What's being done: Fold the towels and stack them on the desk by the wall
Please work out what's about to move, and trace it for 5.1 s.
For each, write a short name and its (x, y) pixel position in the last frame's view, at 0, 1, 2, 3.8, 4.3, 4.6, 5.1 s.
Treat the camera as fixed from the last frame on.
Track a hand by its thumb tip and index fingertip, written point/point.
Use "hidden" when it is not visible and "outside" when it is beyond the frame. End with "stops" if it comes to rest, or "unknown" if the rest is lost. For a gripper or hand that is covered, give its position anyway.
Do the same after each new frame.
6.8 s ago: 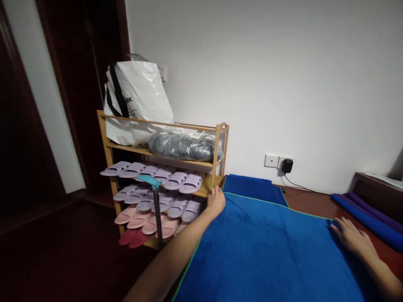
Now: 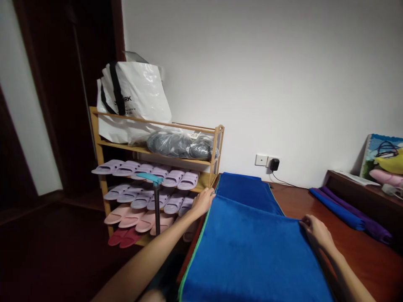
blue towel with green trim: (252, 252) (251, 247) (247, 243) outside (308, 293) (282, 244) (263, 240)
left hand: (214, 195)/(214, 196) (217, 202)/(215, 197) (221, 199)/(220, 195) (183, 229)/(186, 238) (184, 177)/(184, 185) (218, 165)/(217, 171) (224, 180)/(221, 177)
right hand: (301, 220)/(303, 224) (289, 216)/(291, 217) (286, 211)/(287, 213) unknown

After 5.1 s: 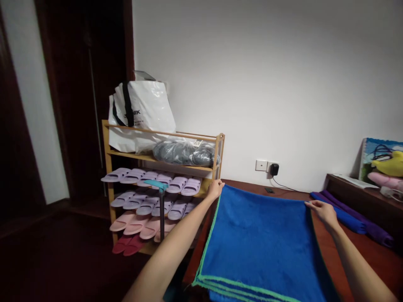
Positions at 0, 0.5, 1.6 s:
blue towel with green trim: (264, 243) (257, 253) hidden
left hand: (225, 185)/(223, 182) (245, 211)/(243, 203) unknown
right hand: (305, 201)/(309, 206) (272, 220)/(272, 213) unknown

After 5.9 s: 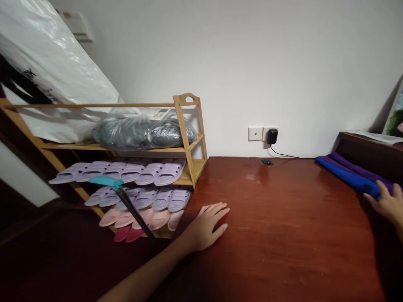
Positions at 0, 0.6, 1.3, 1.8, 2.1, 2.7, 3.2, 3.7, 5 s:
plain blue towel with white tag: (349, 177) (339, 180) hidden hidden outside (204, 296) (209, 300) hidden hidden
purple towel: (362, 171) (353, 174) hidden (374, 254) (391, 232) outside stops
left hand: (225, 226)/(232, 211) (225, 226)/(232, 210) outside/(269, 255) outside/(249, 293) outside/(226, 274) outside/(234, 263) (234, 259)/(242, 252) (232, 221)/(240, 224) (215, 290)/(229, 260)

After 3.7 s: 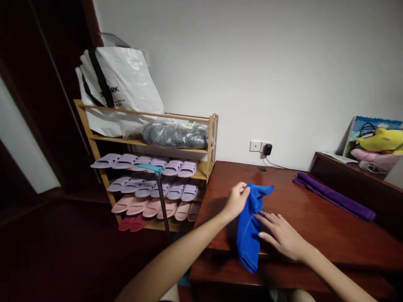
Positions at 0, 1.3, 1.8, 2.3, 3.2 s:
plain blue towel with white tag: (252, 225) (258, 223) (280, 231) (277, 231) (277, 223)
left hand: (246, 188)/(249, 192) (232, 229)/(240, 217) (221, 225)/(228, 212) (211, 237)/(220, 224) (219, 203)/(219, 195)
right hand: (262, 236)/(255, 219) (267, 228)/(264, 226) unknown

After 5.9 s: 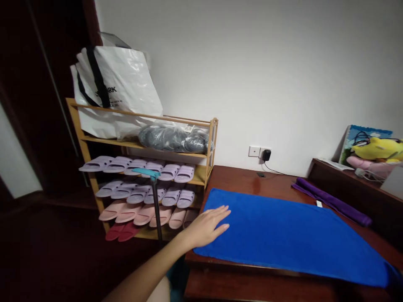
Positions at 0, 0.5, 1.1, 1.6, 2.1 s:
left hand: (227, 229)/(231, 216) (225, 237)/(229, 221) (223, 199)/(222, 191) (221, 194)/(219, 187) (221, 193)/(218, 186)

